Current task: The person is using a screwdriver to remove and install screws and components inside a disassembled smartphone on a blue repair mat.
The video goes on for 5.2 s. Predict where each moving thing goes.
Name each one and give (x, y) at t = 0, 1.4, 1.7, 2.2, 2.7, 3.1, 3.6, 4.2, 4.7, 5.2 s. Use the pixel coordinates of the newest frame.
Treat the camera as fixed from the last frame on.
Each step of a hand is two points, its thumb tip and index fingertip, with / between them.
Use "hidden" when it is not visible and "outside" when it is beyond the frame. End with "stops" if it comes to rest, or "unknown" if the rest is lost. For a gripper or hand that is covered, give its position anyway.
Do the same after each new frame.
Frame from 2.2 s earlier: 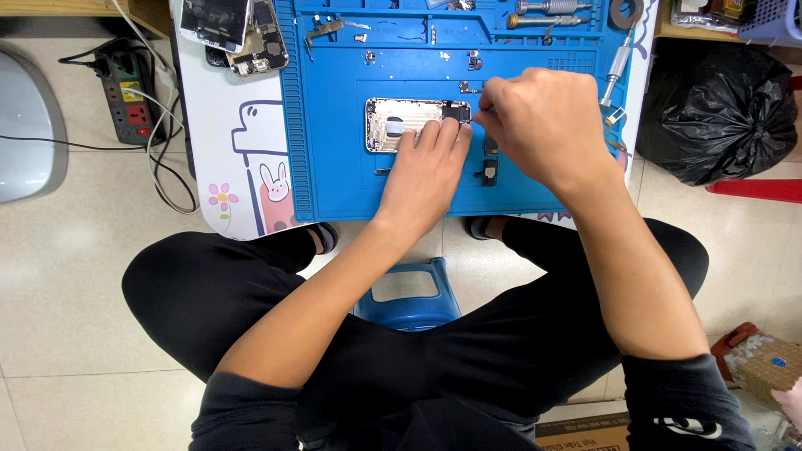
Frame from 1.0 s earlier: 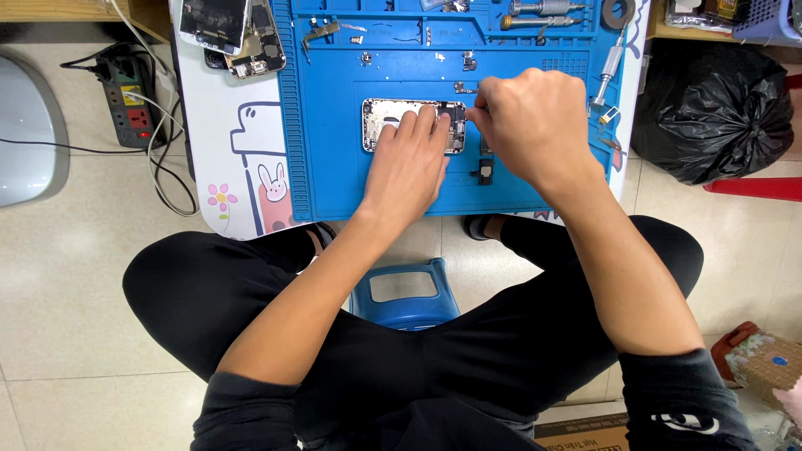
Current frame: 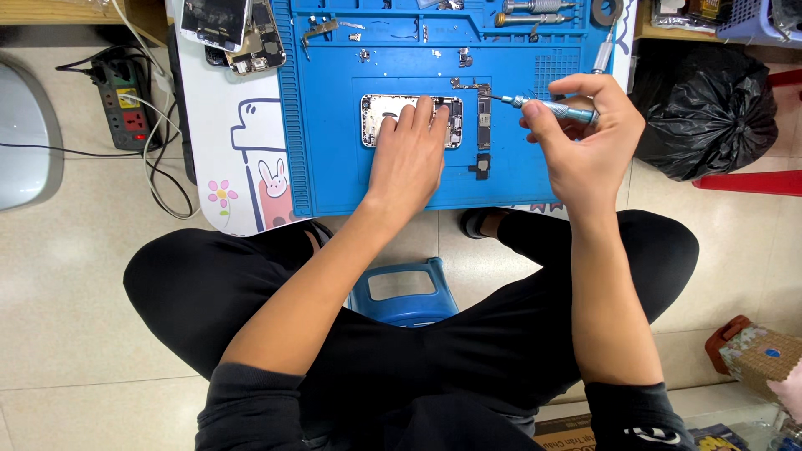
light blue metal precision screwdriver: (551, 109) (541, 109) (537, 109) (535, 107) (536, 106) (536, 112) (532, 115) stops
left hand: (432, 147)/(439, 114) (413, 179)/(413, 188) (408, 181)/(413, 193) (435, 169)/(439, 170) (450, 111)/(458, 138) (449, 107)/(462, 126) (452, 104)/(470, 122) stops
right hand: (529, 97)/(549, 90) (547, 92)/(515, 105) (543, 93)/(512, 106) (547, 90)/(513, 105) (551, 89)/(514, 102) (513, 101)/(508, 103) (502, 108)/(498, 107) stops

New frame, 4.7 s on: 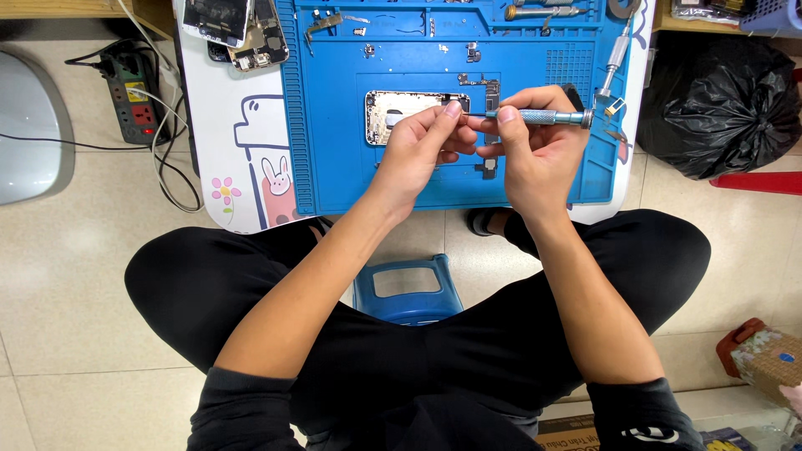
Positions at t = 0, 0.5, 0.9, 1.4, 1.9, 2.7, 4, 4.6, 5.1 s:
light blue metal precision screwdriver: (534, 116) (533, 117) (533, 116) (540, 113) (545, 117) (553, 119) (556, 117) (515, 123) (502, 112)
left hand: (456, 104)/(475, 122) (457, 105)/(474, 123) (457, 106)/(475, 123) (458, 109)/(472, 111) (475, 118)/(476, 109) (478, 123)/(481, 115) (482, 128)/(484, 98) (443, 145)/(450, 140) (445, 142)/(452, 137)
right hand: (503, 110)/(502, 107) (502, 110)/(499, 107) (502, 110)/(500, 106) (508, 103)/(507, 101) (516, 106)/(514, 105) (526, 107)/(522, 109) (532, 103)/(528, 108) (488, 116)/(496, 123) (480, 108)/(487, 115)

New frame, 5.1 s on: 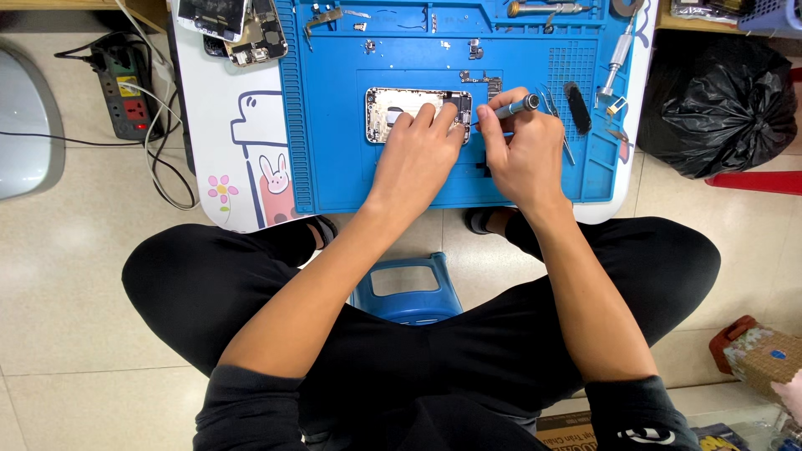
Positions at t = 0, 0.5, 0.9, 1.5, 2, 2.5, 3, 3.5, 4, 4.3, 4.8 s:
light blue metal precision screwdriver: (506, 110) (502, 108) (500, 109) (499, 111) (487, 112) (485, 114) (484, 116) (482, 118) hidden hidden hidden
right hand: (484, 106)/(491, 113) (476, 109)/(485, 113) (476, 108)/(484, 115) (469, 115)/(505, 79) (482, 103)/(484, 109) (491, 108)/(503, 116) (477, 114)/(505, 113) (491, 114)/(495, 111) (476, 116)/(508, 119) (475, 114)/(501, 113) (477, 121)/(485, 105)

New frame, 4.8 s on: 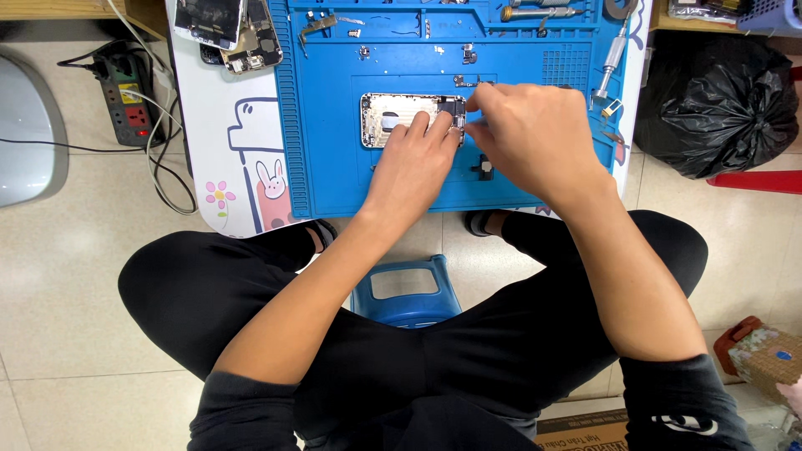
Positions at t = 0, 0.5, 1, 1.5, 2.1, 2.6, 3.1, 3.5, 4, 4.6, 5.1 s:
light blue metal precision screwdriver: hidden (476, 124) hidden hidden hidden hidden (477, 126) (493, 124) (541, 120) (559, 114) (584, 102)
left hand: (431, 150)/(446, 136) (431, 150)/(447, 135) (429, 149)/(446, 136) (432, 152)/(449, 136) (431, 151)/(449, 134) (430, 149)/(452, 127) (437, 149)/(455, 128) (439, 148)/(455, 129) (445, 149)/(461, 136) (427, 155)/(458, 127) (431, 171)/(434, 180)
right hand: (473, 124)/(481, 109) (482, 122)/(491, 119) (475, 123)/(494, 124) (491, 123)/(491, 120) (489, 120)/(491, 119) (489, 124)/(490, 120) (484, 128)/(482, 116) (489, 125)/(491, 118) (523, 113)/(528, 105) (537, 103)/(559, 86) (556, 88)/(571, 96)

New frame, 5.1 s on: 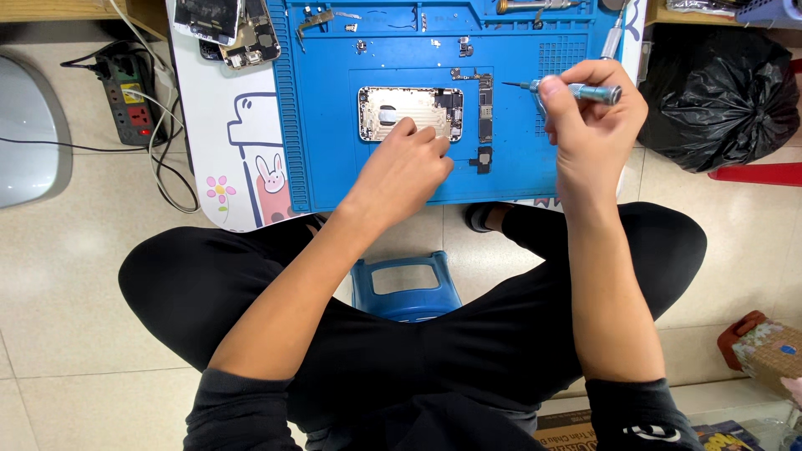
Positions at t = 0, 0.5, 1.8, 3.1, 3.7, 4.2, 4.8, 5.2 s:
light blue metal precision screwdriver: (574, 91) (563, 93) (553, 96) (540, 120) (545, 116) (534, 90) (496, 92) (492, 93)
left hand: (426, 165)/(430, 173) (421, 167)/(421, 179) (446, 157)/(443, 159) (461, 112)/(476, 113) (456, 110)/(469, 103) (449, 139)/(449, 113) (443, 143)/(446, 116) (449, 146)/(448, 111)
right hand: (546, 78)/(561, 86) (580, 74)/(551, 88) (572, 75)/(536, 89) (504, 108)/(509, 107) (510, 105)/(513, 107) (501, 78)/(502, 87) (469, 89)/(479, 100) (466, 89)/(474, 98)

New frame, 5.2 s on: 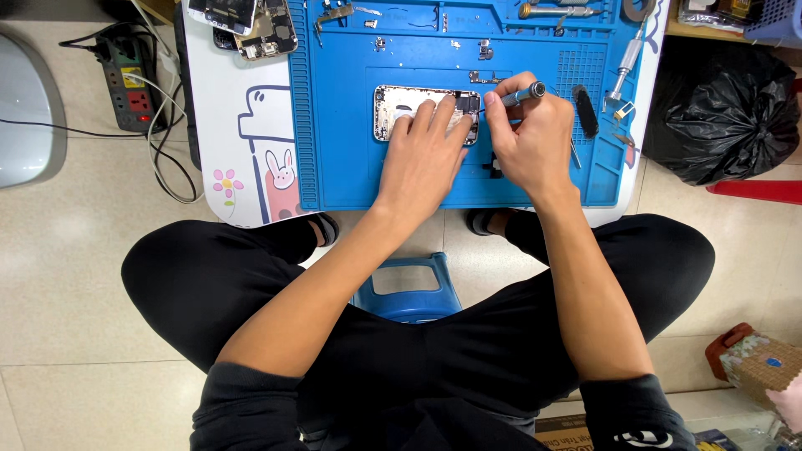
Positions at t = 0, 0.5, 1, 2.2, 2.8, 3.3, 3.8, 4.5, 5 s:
light blue metal precision screwdriver: (514, 98) (511, 99) (511, 95) (496, 100) (501, 99) (497, 98) (493, 96) (494, 103) (497, 98)
right hand: (488, 93)/(495, 102) (484, 96)/(492, 103) (479, 99)/(522, 64) (493, 98)/(496, 91) (495, 98)/(493, 78) (489, 91)/(496, 84) (493, 89)/(501, 92) (483, 104)/(493, 88) (490, 95)/(500, 95)

